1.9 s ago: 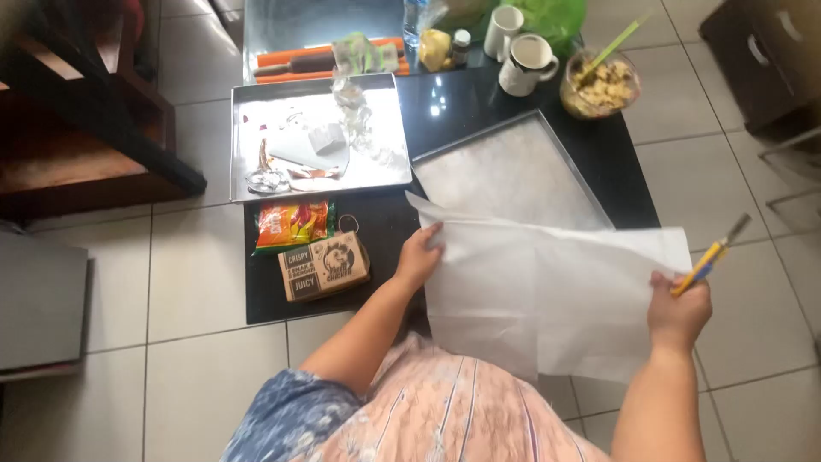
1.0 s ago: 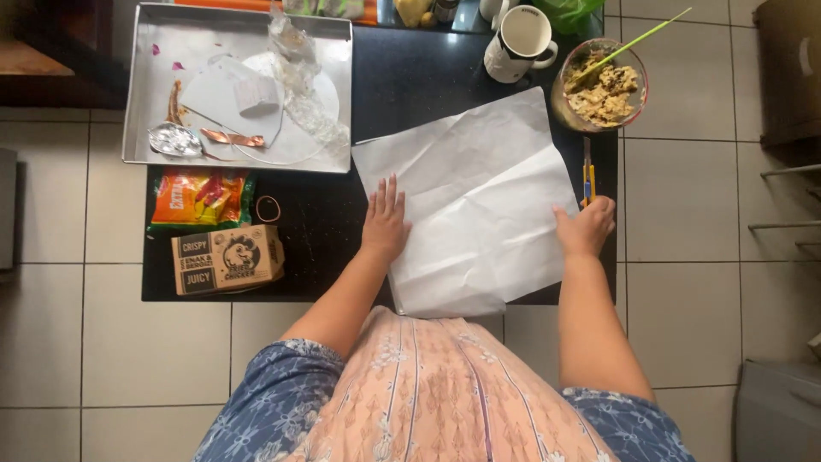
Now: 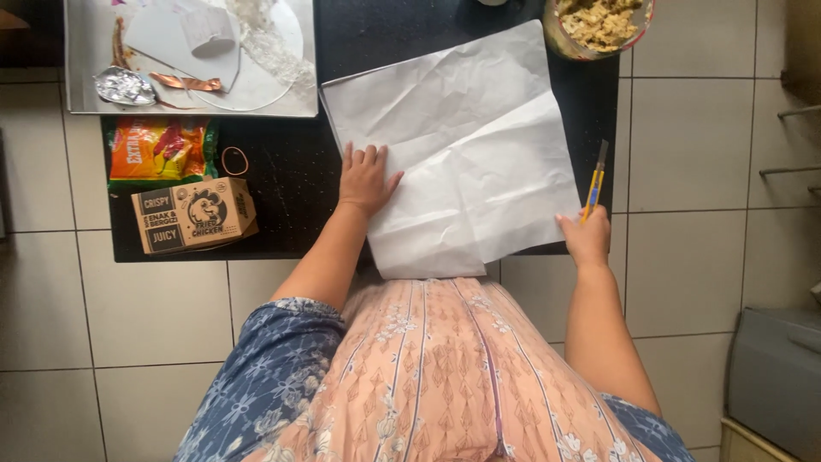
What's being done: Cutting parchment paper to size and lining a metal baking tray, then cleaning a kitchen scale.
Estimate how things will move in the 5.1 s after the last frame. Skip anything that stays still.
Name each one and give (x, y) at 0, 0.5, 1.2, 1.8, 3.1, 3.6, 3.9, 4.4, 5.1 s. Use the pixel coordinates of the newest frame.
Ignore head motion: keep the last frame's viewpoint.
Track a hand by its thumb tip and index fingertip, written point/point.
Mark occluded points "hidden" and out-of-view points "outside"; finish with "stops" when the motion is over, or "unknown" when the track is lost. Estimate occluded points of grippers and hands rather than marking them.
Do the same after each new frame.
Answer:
white parchment paper sheet: (452, 157) (454, 155) (455, 158) (453, 157) (454, 155) (454, 161) (453, 159) (460, 158) (467, 168)
yellow and blue utility knife: (595, 185) (586, 187) (510, 148) (505, 110) (474, 189) (473, 191) (616, 219) (589, 211) (578, 212)
left hand: (401, 174)/(383, 146) (410, 157)/(387, 114) (409, 158)/(381, 105) (407, 156)/(380, 106) (411, 192)/(426, 142) (374, 259)/(432, 216) (399, 208)/(408, 184) (390, 178)/(389, 142) (347, 225)/(408, 172)
right hand: (558, 218)/(585, 214) (562, 201)/(588, 203) (486, 151)/(484, 129) (486, 104)/(487, 94) (460, 203)/(448, 192) (462, 205)/(453, 189) (599, 217)/(604, 216) (582, 235)/(599, 225) (380, 225)/(394, 196)

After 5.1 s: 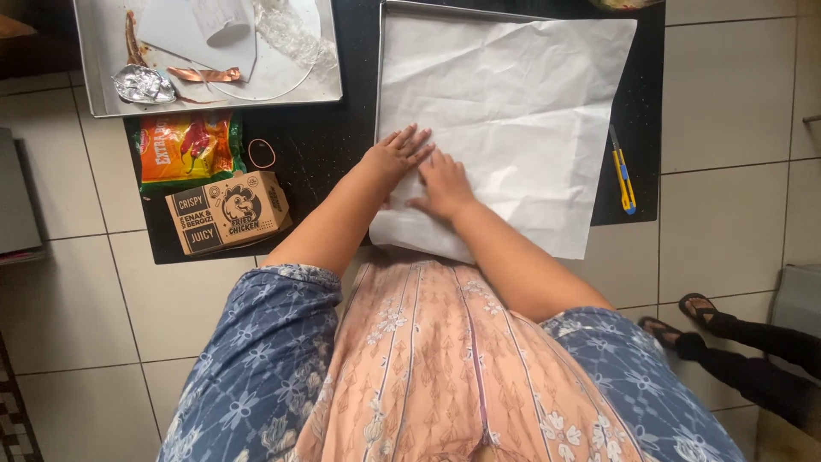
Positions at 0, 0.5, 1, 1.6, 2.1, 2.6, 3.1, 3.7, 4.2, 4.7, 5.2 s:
white parchment paper sheet: (498, 133) (494, 132) (486, 138) (480, 143) (481, 141) (485, 141) (478, 140) (475, 140) (473, 135) (486, 132) (480, 139)
left hand: (374, 204)/(434, 143) (408, 202)/(435, 142) (417, 195)/(438, 126) (416, 195)/(442, 122) (416, 196)/(444, 122) (429, 192)/(445, 126) (429, 162)/(421, 114) (459, 109)/(450, 62) (443, 105)/(426, 53) (426, 113)/(424, 75) (432, 118)/(425, 74)
right hand: (409, 201)/(421, 169) (491, 210)/(496, 196) (516, 154)/(548, 133) (522, 116)/(547, 88) (516, 74)/(556, 53) (506, 100)/(531, 73) (493, 154)/(524, 122) (486, 158)/(511, 123) (469, 125)/(480, 93) (432, 114)/(426, 79) (529, 56)/(545, 31)

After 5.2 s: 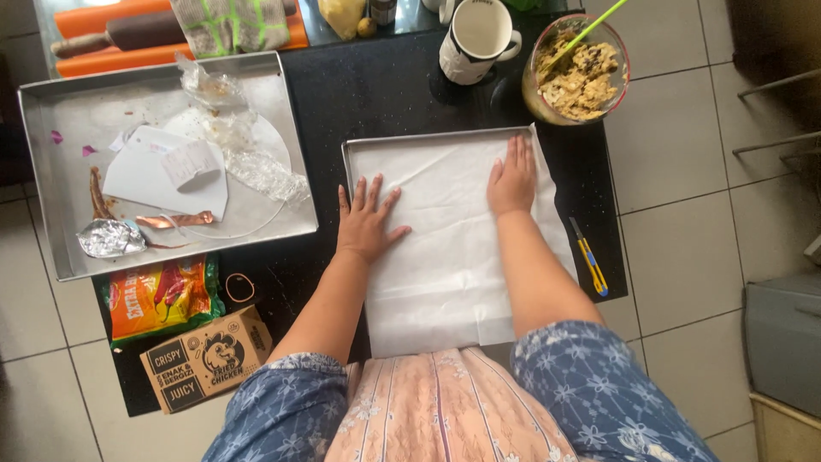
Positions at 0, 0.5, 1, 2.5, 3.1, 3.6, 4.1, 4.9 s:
left hand: (412, 229)/(400, 189) (416, 240)/(400, 191) (418, 240)/(403, 189) (397, 324)/(432, 254) (383, 269)/(421, 240) (374, 281)/(420, 240) (375, 285)/(421, 241) (442, 293)/(430, 238)
right hand: (493, 163)/(504, 140) (488, 152)/(522, 135) (496, 268)/(535, 257) (463, 277)/(465, 270) (437, 288)/(428, 273) (401, 337)/(384, 326) (386, 337)/(391, 335) (460, 298)/(458, 269)

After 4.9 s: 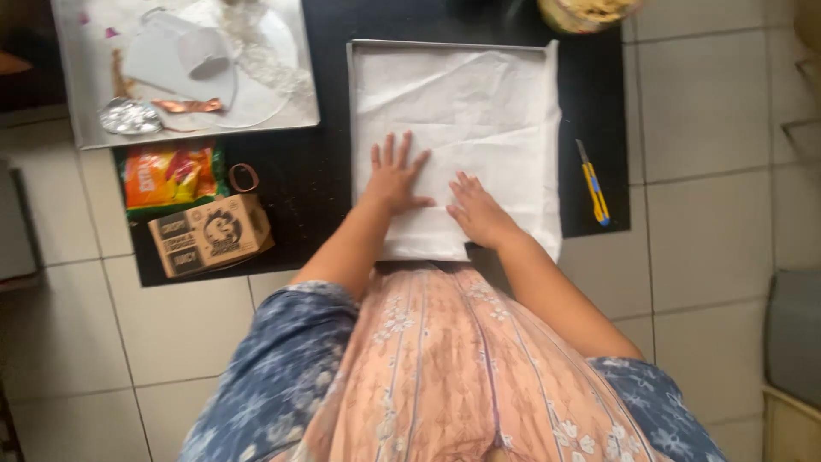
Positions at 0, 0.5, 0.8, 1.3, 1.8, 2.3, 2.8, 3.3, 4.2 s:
left hand: (433, 205)/(426, 150) (431, 206)/(424, 152) (430, 208)/(422, 153) (431, 210)/(424, 155) (424, 185)/(426, 156) (423, 165)/(400, 125) (388, 227)/(422, 176) (362, 223)/(423, 173) (367, 213)/(424, 172)
right hand: (450, 210)/(452, 183) (447, 194)/(467, 158) (476, 135)/(510, 108) (497, 105)/(536, 80) (452, 186)/(447, 163) (479, 178)/(477, 154) (440, 183)/(440, 180) (410, 235)/(422, 241) (479, 208)/(488, 216)

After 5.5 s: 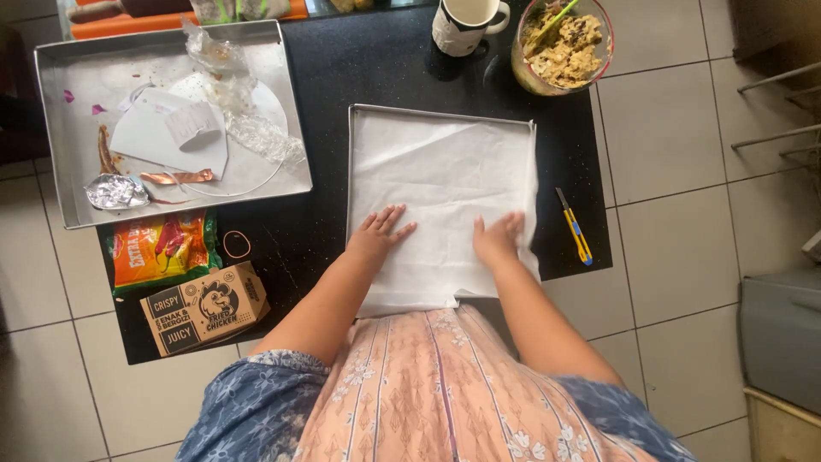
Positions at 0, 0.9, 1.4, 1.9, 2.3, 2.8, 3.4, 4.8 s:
white parchment paper sheet: (444, 208) (441, 210) (442, 211) (441, 212) (450, 206) (418, 182) (431, 195) (435, 300)
empty square metal baking tray: (441, 203) (441, 203) (441, 203) (438, 208) (429, 202) (201, 151) (221, 145) (221, 145)
left hand: (365, 274)/(415, 224) (368, 262)/(416, 223) (360, 280)/(419, 224) (354, 236)/(336, 214) (334, 228)/(328, 229) (193, 227)/(192, 231) (270, 208)/(219, 199) (414, 370)/(416, 348)
right hand: (476, 220)/(515, 213) (366, 298)/(367, 289) (484, 297)/(502, 305) (518, 268)/(543, 253) (548, 256)/(554, 258) (528, 241)/(533, 247) (512, 263)/(506, 262) (483, 259)/(489, 242)

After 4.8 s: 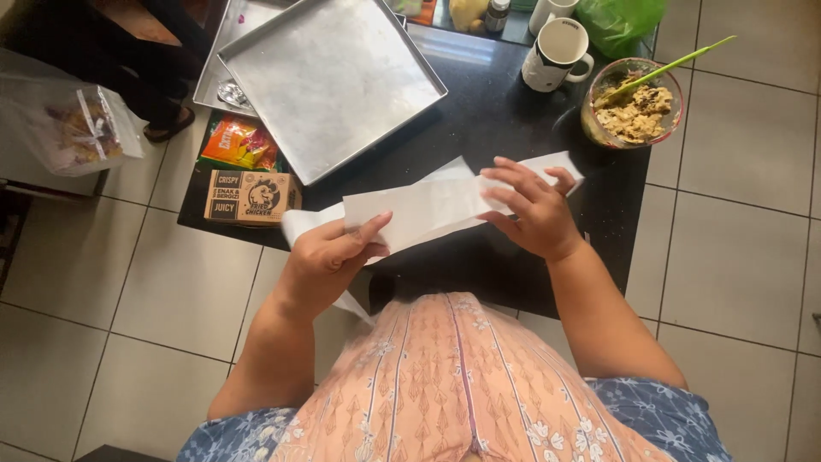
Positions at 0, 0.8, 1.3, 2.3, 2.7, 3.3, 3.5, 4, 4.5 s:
white parchment paper sheet: (423, 212) (453, 205) (437, 222) (457, 233) (443, 238) (465, 263) (449, 259) (448, 262) (446, 255)
left hand: (382, 253)/(391, 217) (389, 213)/(379, 211) (319, 178)/(315, 171) (337, 145)/(335, 155) (462, 220)/(473, 182) (455, 276)/(466, 266) (431, 275)/(443, 266) (430, 278)/(445, 267) (345, 229)/(349, 218)
right hand: (479, 214)/(487, 195) (486, 222)/(489, 219) (587, 243)/(589, 252) (618, 249)/(623, 245) (592, 258)/(567, 258) (502, 287)/(495, 284) (558, 323)/(546, 320) (461, 270)/(457, 257) (523, 274)/(513, 287)

